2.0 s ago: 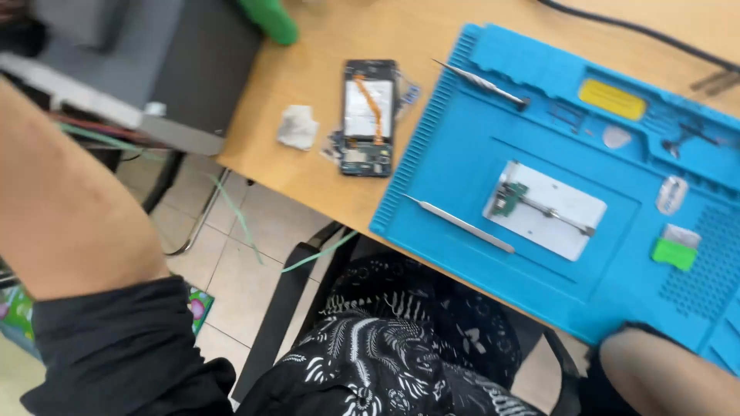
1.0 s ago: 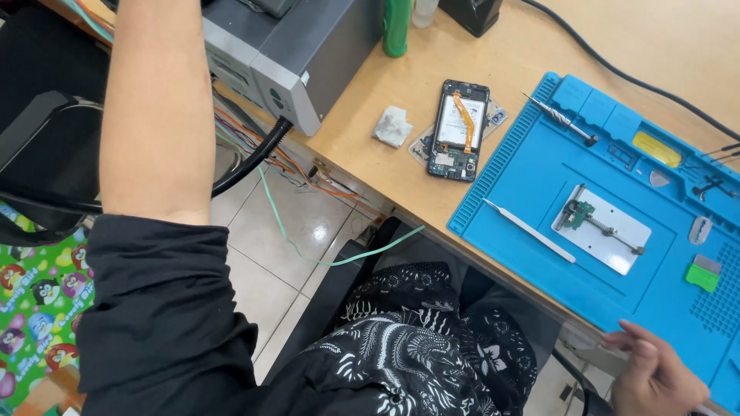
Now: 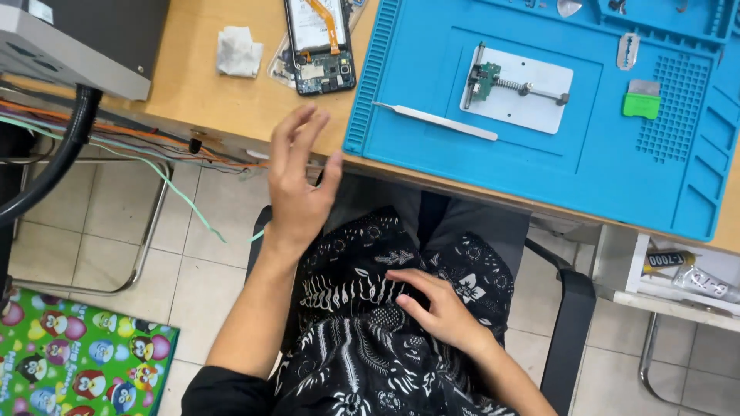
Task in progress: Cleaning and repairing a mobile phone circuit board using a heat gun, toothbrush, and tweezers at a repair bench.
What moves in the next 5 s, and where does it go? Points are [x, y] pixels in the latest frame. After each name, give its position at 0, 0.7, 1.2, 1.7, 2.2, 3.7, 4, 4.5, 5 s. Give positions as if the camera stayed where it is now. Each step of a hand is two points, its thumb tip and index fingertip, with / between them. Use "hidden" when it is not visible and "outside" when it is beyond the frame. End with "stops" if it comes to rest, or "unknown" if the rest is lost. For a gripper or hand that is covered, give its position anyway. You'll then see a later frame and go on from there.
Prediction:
metal tweezers: [439, 120] [439, 120] [439, 120] [439, 120] [432, 106] [625, 43] [600, 42] [594, 51] [631, 27]
left hand: [344, 157]/[335, 120] [400, 264]/[413, 236] outside outside outside [474, 7]/[494, 3] [480, 4]/[492, 4] [480, 6]/[492, 4] [478, 89]/[508, 30]
right hand: [400, 295]/[386, 275] [424, 285]/[421, 267] outside [615, 17]/outside [451, 105]/[459, 76] [585, 35]/[586, 21] [554, 38]/[539, 47] [542, 47]/[532, 55] [600, 5]/[583, 19]

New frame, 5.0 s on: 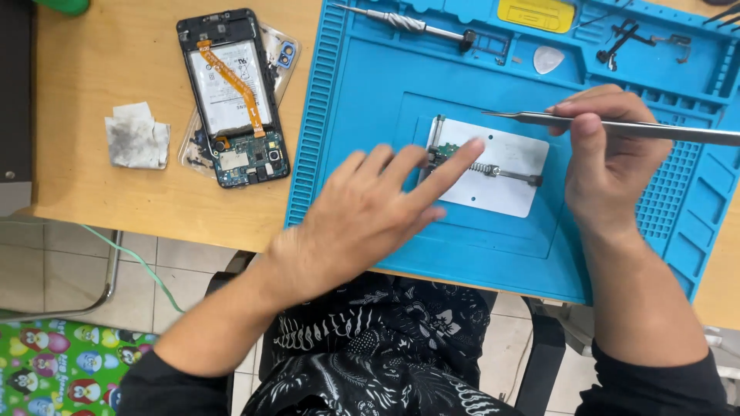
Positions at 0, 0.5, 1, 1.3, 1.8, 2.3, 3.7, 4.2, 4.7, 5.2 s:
metal tweezers: [619, 127] [601, 126] [518, 128] [543, 109] [537, 111] [530, 127] stops
crumpled white tissue: [136, 136] [136, 136] [136, 136] [136, 136] [142, 156] [143, 168] [111, 354] [260, 330] hidden hidden
yellow toothbrush: outside outside outside outside outside outside [255, 295] [363, 331] [548, 176] [549, 243]
metal PCB holder with green board: [486, 169] [486, 169] [486, 169] [486, 169] [486, 169] [486, 169] [486, 169] [486, 169] [482, 168] [458, 213]
left hand: [435, 195]/[466, 149] [424, 224]/[442, 180] [421, 216]/[436, 174] [355, 199]/[359, 177] [131, 172]/[137, 158] [143, 165]/[134, 173] [119, 366]/[109, 335] [229, 324]/[244, 313] outside outside
right hand: [580, 115]/[561, 114] [574, 111]/[546, 108] [508, 130]/[506, 112] [529, 130]/[533, 94] [585, 108]/[590, 86] outside [266, 310]/[254, 298] [366, 359]/[347, 376] [526, 190]/[556, 205] [531, 262]/[542, 259]

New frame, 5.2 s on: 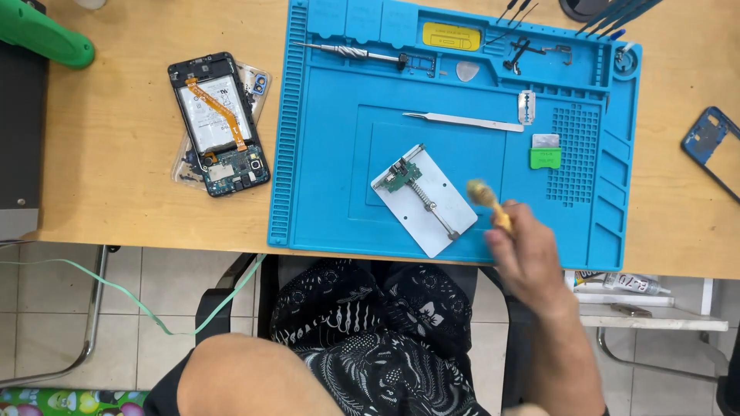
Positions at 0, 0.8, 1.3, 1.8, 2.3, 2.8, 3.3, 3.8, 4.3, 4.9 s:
crumpled white tissue: hidden hidden [370, 214] [382, 215] [383, 220] [386, 218] [384, 221] [385, 220] [388, 224] [385, 216]
yellow toothbrush: [501, 216] [455, 156] [466, 214] [441, 214] [431, 212] [407, 185] [442, 187] [439, 204] [419, 188] [463, 193]
metal PCB holder with green board: [424, 201] [427, 201] [426, 206] [428, 202] [428, 199] [428, 198] [432, 199] [434, 197] stops
left hand: [541, 412]/outside [466, 237]/[459, 236] [410, 226]/[399, 203] [402, 221]/[386, 192] [404, 222]/[386, 184] [404, 223]/[391, 183] [403, 223]/[396, 180] [402, 221]/[395, 179] [405, 223]/[400, 181] [412, 216]/[391, 161]
right hand: [489, 233]/[498, 230] [469, 159]/[458, 149] [492, 247]/[466, 209] [470, 250]/[436, 213] [456, 248]/[428, 210] [438, 223]/[411, 190] [467, 226]/[445, 192] [458, 235]/[436, 203] [448, 223]/[428, 192] [481, 221]/[462, 190]

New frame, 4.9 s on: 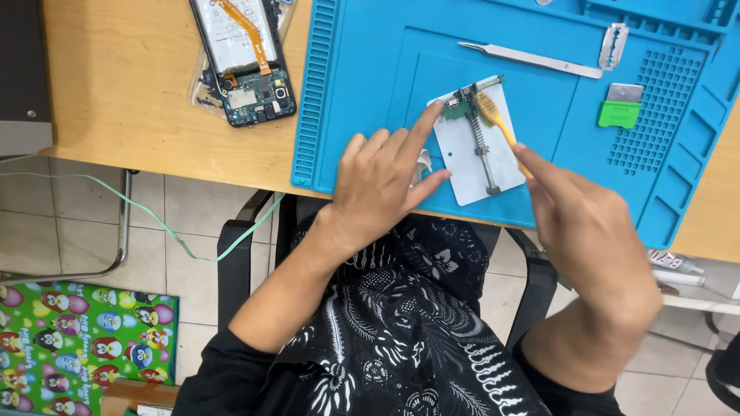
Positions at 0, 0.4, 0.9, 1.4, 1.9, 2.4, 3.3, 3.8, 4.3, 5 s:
crumpled white tissue: [422, 164] [429, 145] [438, 120] [432, 119] [436, 121] [429, 118] [429, 119] [432, 123] [428, 118] [424, 117]
yellow toothbrush: [515, 146] [505, 144] [482, 111] [487, 140] [472, 138] [476, 122] [587, 96] [563, 113] [557, 105] [559, 115]
left hand: [448, 165]/[435, 99] [456, 123]/[437, 109] [453, 125]/[439, 110] [455, 125]/[433, 107] [450, 130]/[432, 108] [456, 130]/[431, 112] [452, 131]/[430, 108] [454, 130]/[433, 107] [451, 127]/[431, 106] [452, 124]/[433, 106]
right hand: [529, 180]/[515, 142] [520, 181]/[508, 141] [505, 155]/[490, 116] [507, 180]/[489, 141] [487, 177]/[474, 139] [499, 172]/[485, 134] [576, 99]/[559, 90] [570, 104]/[548, 102] [568, 93]/[551, 90] [634, 115]/[642, 81]

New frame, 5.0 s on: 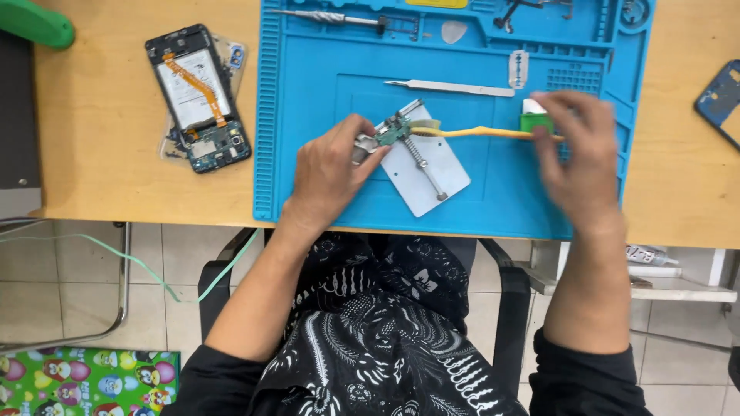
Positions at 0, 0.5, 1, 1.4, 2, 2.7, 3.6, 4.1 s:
crumpled white tissue: [364, 147] [355, 151] [351, 156] [346, 162] [319, 165] [321, 166] [315, 106] [301, 69]
yellow toothbrush: [486, 132] [489, 134] [489, 134] [489, 134] [489, 134] [489, 134] [489, 134] [507, 126]
metal PCB holder with green board: [420, 158] [420, 157] [419, 158] [416, 161] [402, 166] [402, 167] [420, 154] [420, 154]
left hand: [391, 150]/[370, 137] [388, 146]/[369, 134] [389, 146]/[371, 135] [385, 147]/[368, 135] [369, 152]/[353, 140] [370, 153]/[351, 141] [356, 127]/[322, 86] [373, 181]/[361, 144]
right hand: [543, 124]/[539, 95] [669, 76]/[631, 65] [675, 69]/[629, 54] [692, 66]/[657, 49] [704, 82]/[732, 36] [695, 68]/[696, 50] [594, 112]/[583, 101] [508, 134]/[501, 122]

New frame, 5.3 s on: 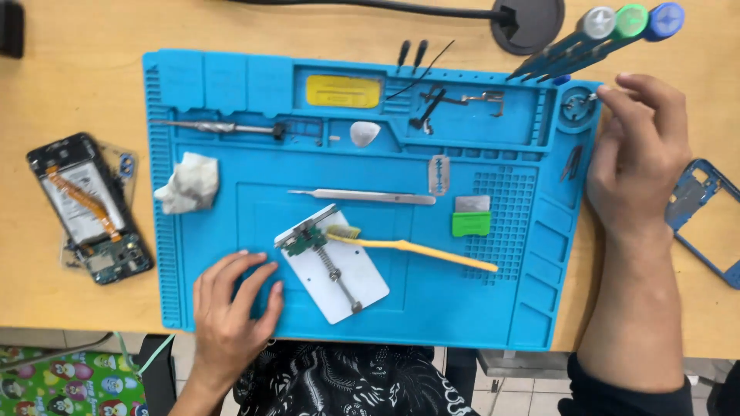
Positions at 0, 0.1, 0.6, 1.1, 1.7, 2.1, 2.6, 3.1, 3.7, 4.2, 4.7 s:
small flat metal blade: [595, 95] [599, 93] [589, 98] [598, 79] [610, 55] [610, 55] hidden hidden hidden hidden hidden
left hand: [280, 281]/[275, 268] [280, 280]/[276, 265] [269, 278]/[263, 268] [264, 287]/[254, 275] [263, 287]/[251, 276] [262, 287]/[250, 276] [262, 284]/[250, 274] [264, 282]/[251, 270] [266, 283]/[253, 270] [265, 284]/[251, 273] [269, 276]/[258, 267]
right hand: [623, 111]/[598, 93] [622, 116]/[585, 97] [614, 110]/[582, 92] [628, 114]/[597, 91] [639, 117]/[604, 93] [656, 110]/[616, 98] [621, 92]/[609, 59] [605, 82]/[596, 49] [625, 96]/[587, 87] [641, 88]/[627, 72] [644, 115]/[644, 97]

